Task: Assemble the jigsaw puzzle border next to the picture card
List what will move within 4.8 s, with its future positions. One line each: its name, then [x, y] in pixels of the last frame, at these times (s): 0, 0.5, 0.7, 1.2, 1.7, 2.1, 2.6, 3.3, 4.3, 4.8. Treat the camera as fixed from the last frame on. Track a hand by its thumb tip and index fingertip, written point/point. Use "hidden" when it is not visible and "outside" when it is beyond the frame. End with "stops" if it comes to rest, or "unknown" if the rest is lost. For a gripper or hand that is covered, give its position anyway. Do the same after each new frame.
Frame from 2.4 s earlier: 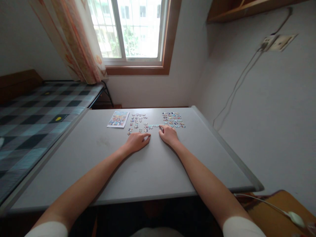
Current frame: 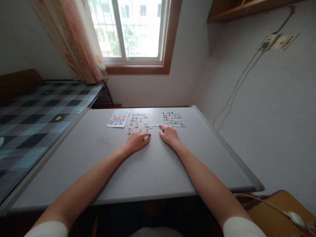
small jigsaw piece: [141, 117] [141, 117] [141, 117] [141, 117] [141, 117] [141, 117] [141, 117] [141, 117] [140, 118] [148, 114]
left hand: [149, 138]/[150, 136] [149, 138]/[150, 136] [147, 136]/[146, 138] [127, 132]/[121, 137] [128, 134]/[123, 139] stops
right hand: [160, 130]/[159, 126] [160, 130]/[159, 127] [161, 130]/[159, 127] [161, 130]/[159, 127] [161, 130]/[159, 127] [160, 130]/[160, 127] [160, 130]/[159, 127] [156, 124]/[156, 121] [140, 118]/[141, 118] [147, 109]/[150, 110]

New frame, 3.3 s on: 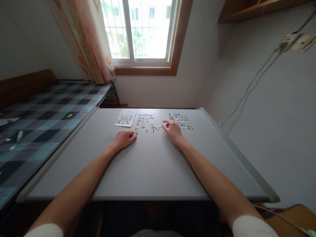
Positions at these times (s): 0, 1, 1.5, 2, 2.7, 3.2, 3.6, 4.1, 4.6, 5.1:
small jigsaw piece: [147, 118] [146, 118] [156, 114] [167, 123] [159, 129] stops
left hand: [136, 135]/[130, 140] [136, 135]/[131, 140] [136, 135]/[130, 140] [154, 133]/[152, 134] [156, 133]/[157, 129] stops
right hand: [163, 125]/[162, 122] [146, 118]/[148, 118] [154, 109]/[157, 111] [165, 123]/[166, 123] [159, 130]/[158, 127] [159, 129]/[159, 129] [160, 132]/[157, 130] stops

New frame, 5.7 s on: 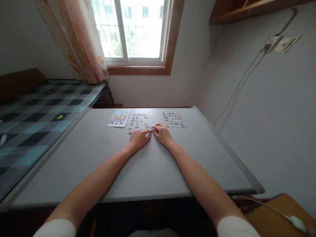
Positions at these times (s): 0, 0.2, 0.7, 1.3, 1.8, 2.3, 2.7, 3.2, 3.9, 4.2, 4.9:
left hand: [150, 134]/[151, 131] [150, 134]/[151, 131] [151, 135]/[151, 131] [151, 135]/[151, 132] [151, 135]/[151, 132] [151, 135]/[151, 132] [138, 125]/[136, 128] [129, 132]/[125, 137] [130, 133]/[125, 138] stops
right hand: [154, 130]/[151, 128] [154, 130]/[149, 125] [154, 130]/[150, 125] [153, 130]/[149, 129] [155, 130]/[150, 128] [155, 130]/[150, 129] [156, 130]/[151, 129] [158, 132]/[155, 136] stops

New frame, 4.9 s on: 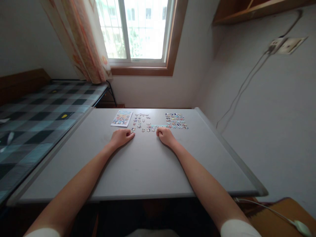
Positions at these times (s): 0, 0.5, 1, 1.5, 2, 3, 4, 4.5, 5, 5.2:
small jigsaw piece: [143, 130] [143, 131] [147, 135] [149, 136] [156, 127] [157, 125] [152, 129] stops
left hand: [134, 134]/[128, 139] [134, 134]/[128, 138] [134, 134]/[128, 138] [134, 134]/[129, 135] [134, 134]/[131, 133] [134, 131]/[133, 131] [151, 132]/[152, 127] stops
right hand: [160, 133]/[156, 136] [143, 140]/[141, 135] [148, 138]/[147, 134] [149, 139]/[149, 137] [155, 128]/[156, 127] [158, 126]/[157, 125] [154, 130]/[152, 126] [156, 129]/[155, 129] stops

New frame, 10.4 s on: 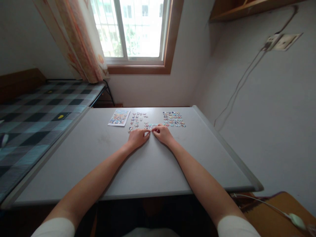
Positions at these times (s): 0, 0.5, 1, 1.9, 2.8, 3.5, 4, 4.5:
left hand: [149, 134]/[150, 132] [148, 132]/[145, 135] stops
right hand: [154, 131]/[151, 132] [152, 131]/[151, 129] [150, 132]/[150, 128] [150, 129]/[152, 125] [149, 130]/[150, 124] [149, 130]/[152, 123] [149, 131]/[150, 127] [155, 129]/[153, 127]

